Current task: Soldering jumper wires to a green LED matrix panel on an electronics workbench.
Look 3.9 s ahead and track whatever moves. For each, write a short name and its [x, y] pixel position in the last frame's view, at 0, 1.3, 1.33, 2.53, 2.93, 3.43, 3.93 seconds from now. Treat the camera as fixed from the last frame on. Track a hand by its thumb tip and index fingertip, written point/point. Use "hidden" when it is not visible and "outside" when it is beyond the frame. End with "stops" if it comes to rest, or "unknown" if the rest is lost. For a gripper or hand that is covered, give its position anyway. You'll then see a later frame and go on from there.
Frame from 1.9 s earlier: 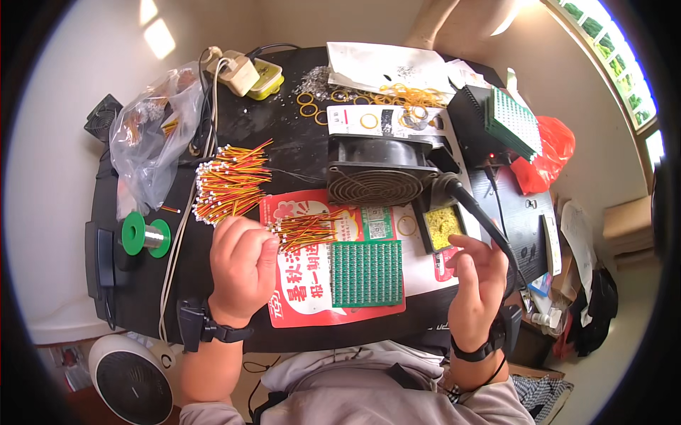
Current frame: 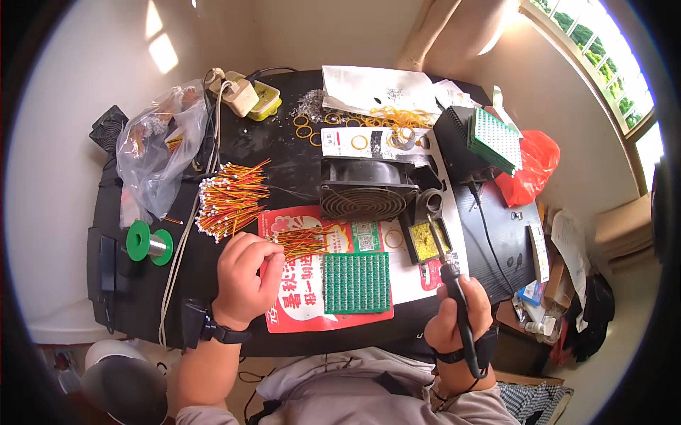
black soldering iron: [451, 280] [451, 231] [452, 231] [457, 220] [456, 227] [446, 248] [448, 266]
left hand: [280, 254]/[278, 255] [444, 378]/[441, 373] [449, 376]/[443, 372] [470, 368]/[457, 370] [481, 352]/[478, 355] [474, 353]/[470, 359] [417, 387]/[408, 386]
right hand: [446, 295]/[463, 276] [433, 240]/[456, 221] [434, 238]/[457, 220] [438, 231]/[461, 211] [432, 244]/[460, 225] [424, 267]/[449, 247] [424, 277]/[443, 266]

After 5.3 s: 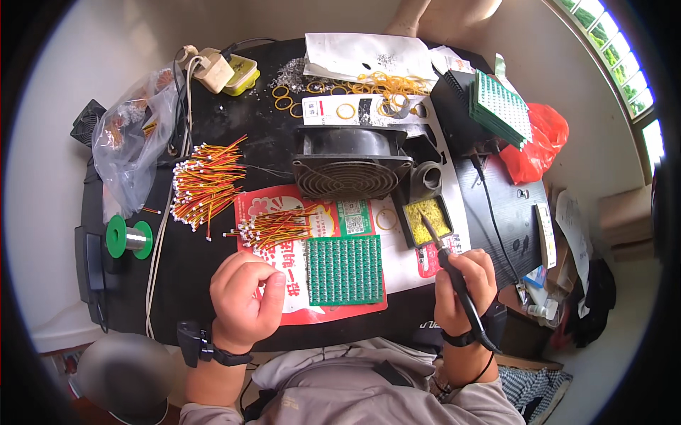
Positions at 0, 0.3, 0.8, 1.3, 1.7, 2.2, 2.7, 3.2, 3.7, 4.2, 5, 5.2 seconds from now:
black soldering iron: [453, 272] [460, 278] [465, 263] [491, 287] [476, 275] [445, 293] [441, 293] [439, 293] [437, 313] [421, 317] [435, 319] [458, 297]
green spool of solder: [130, 238] [130, 238] [130, 238] [130, 238] [130, 238] [130, 238] [130, 238] [133, 236] [119, 286] [297, 323] [264, 326] [141, 261]
left hand: [281, 271]/[273, 278] [279, 270]/[271, 277] [283, 271]/[273, 279] [279, 270]/[271, 278] [282, 273]/[274, 278] [230, 318]/[229, 312] [180, 305]/[175, 300] [139, 236]/[117, 213] [85, 279]/[104, 243] [234, 302]/[312, 305] [251, 335]/[225, 289] [149, 263]/[122, 239]
right hand: [444, 271]/[454, 255] [452, 278]/[463, 264] [469, 261]/[471, 252] [525, 270]/[501, 274] [508, 271]/[484, 260] [445, 307]/[459, 283] [438, 310]/[454, 281] [436, 306]/[453, 280] [429, 335]/[455, 314] [345, 343]/[396, 338] [372, 338]/[413, 342] [412, 306]/[442, 310]

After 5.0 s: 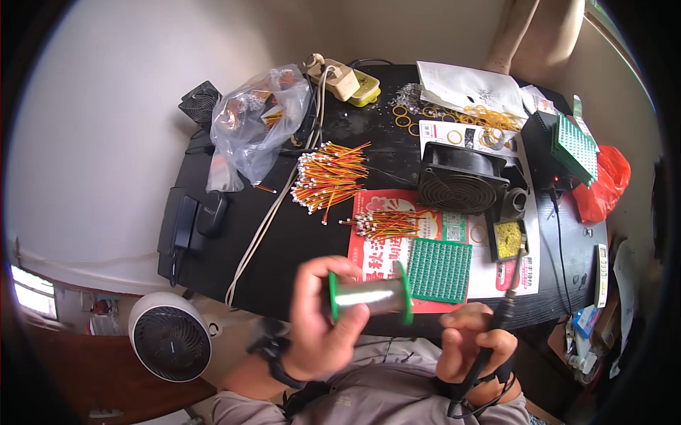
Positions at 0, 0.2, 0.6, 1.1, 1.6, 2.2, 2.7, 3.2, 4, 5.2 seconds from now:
black soldering iron: [502, 314] [522, 303] [515, 308] [509, 301] [474, 307] [467, 312] [487, 315] [529, 305] [524, 311] [542, 304]
green spool of solder: [369, 295] [258, 226] [232, 212] [229, 211] [357, 291] [396, 327] [380, 320] [235, 217] [235, 185] [235, 191]
left hand: [355, 301]/[337, 262] [261, 231]/[239, 204] [233, 204]/[221, 186] [227, 200]/[214, 187] [302, 267]/[376, 289] [350, 294]/[423, 309] [333, 292]/[384, 297] [233, 216]/[223, 192] [257, 193]/[255, 192] [319, 153]/[329, 146]
right hand: [447, 328]/[483, 329] [483, 307]/[507, 310] [482, 312]/[497, 307] [480, 306]/[492, 300] [407, 328]/[449, 325] [404, 345]/[455, 326] [428, 335]/[472, 327] [495, 304]/[511, 302] [495, 306]/[517, 307] [515, 274]/[531, 269]

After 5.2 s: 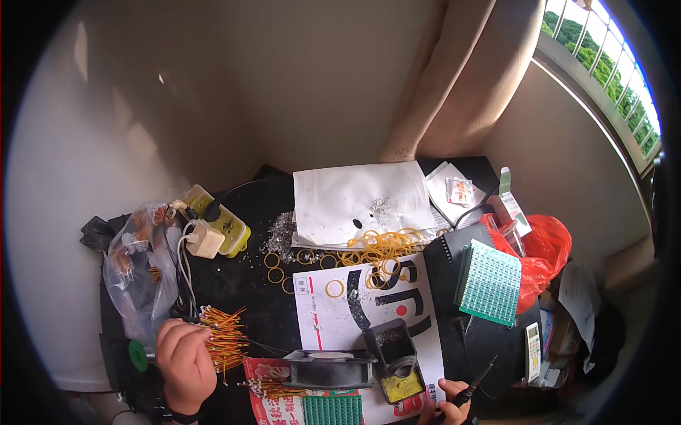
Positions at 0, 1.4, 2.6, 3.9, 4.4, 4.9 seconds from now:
black soldering iron: [464, 396] [455, 397] [441, 415] [422, 381] stops
folded bundle of silver solder wire: [468, 324] [468, 324] [468, 324] [465, 311] [468, 311] [472, 338]
left hand: [201, 340]/[207, 334] [158, 300]/[146, 279] [207, 401]/[204, 392] [232, 404]/[230, 397] stops
right hand: [424, 392]/[437, 392] [400, 389]/[415, 388] [439, 414]/[445, 397] [456, 322]/[465, 329] [463, 322]/[464, 327] [454, 366]/[460, 360]

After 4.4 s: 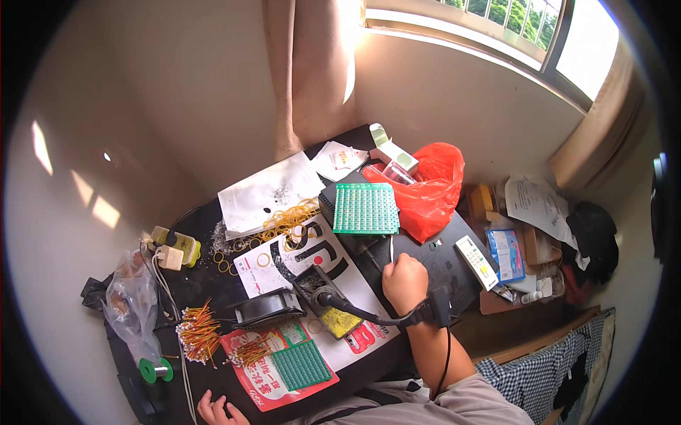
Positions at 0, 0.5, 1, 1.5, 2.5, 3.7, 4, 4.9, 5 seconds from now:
folded bundle of silver solder wire: [392, 250] [397, 267] [400, 329] [355, 401] [303, 421] [298, 413] [295, 412] [256, 412] [242, 408]
left hand: [233, 394]/[228, 386] [233, 396]/[228, 388] [295, 417]/[295, 409] [346, 404]/[354, 376] [308, 424]/[322, 423] [302, 418]/[313, 411] [303, 417]/[304, 406] [278, 417]/[281, 418] [264, 416]/[269, 416]
right hand: [395, 262]/[400, 267] [400, 300]/[401, 292] [423, 375]/[420, 369] [411, 419]/[408, 419] outside/[295, 415] [311, 423]/[302, 421] [312, 420]/[307, 414] [338, 378]/[338, 375] [365, 337]/[367, 321]

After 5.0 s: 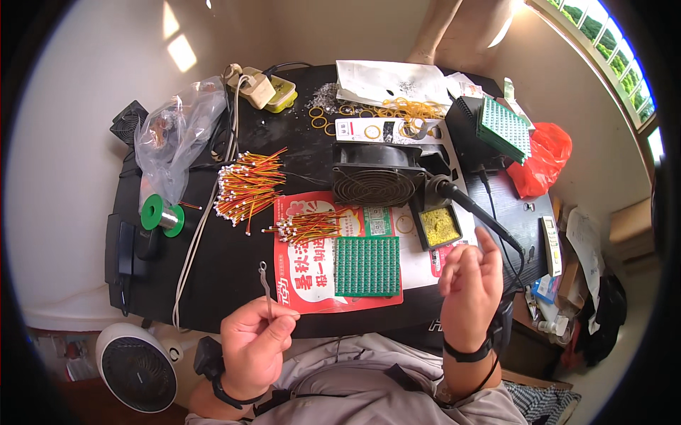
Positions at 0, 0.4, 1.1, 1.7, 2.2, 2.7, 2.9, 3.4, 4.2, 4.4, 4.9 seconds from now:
black soldering iron: [462, 199] [480, 217] [474, 297] [470, 297] [471, 293] [464, 294] [465, 295] [461, 303] [453, 310] stops
folded bundle of silver solder wire: [267, 295] [284, 301] [284, 352] [292, 345] [302, 338] [307, 334] [306, 334] [314, 341] [322, 341] stops
left hand: [290, 318]/[294, 321] [300, 320]/[305, 315] [303, 333]/[292, 326] [306, 327]/[298, 321] [310, 323]/[303, 317] [313, 320]/[307, 314] stops
right hand: [466, 253]/[470, 236] [497, 227]/[493, 214] [510, 285]/[483, 285] [505, 284]/[482, 286] [505, 281]/[481, 283] [500, 284]/[477, 284] [498, 284]/[476, 283] [488, 301]/[472, 286] [478, 321]/[469, 295] [477, 325]/[468, 296] [473, 329]/[465, 299]

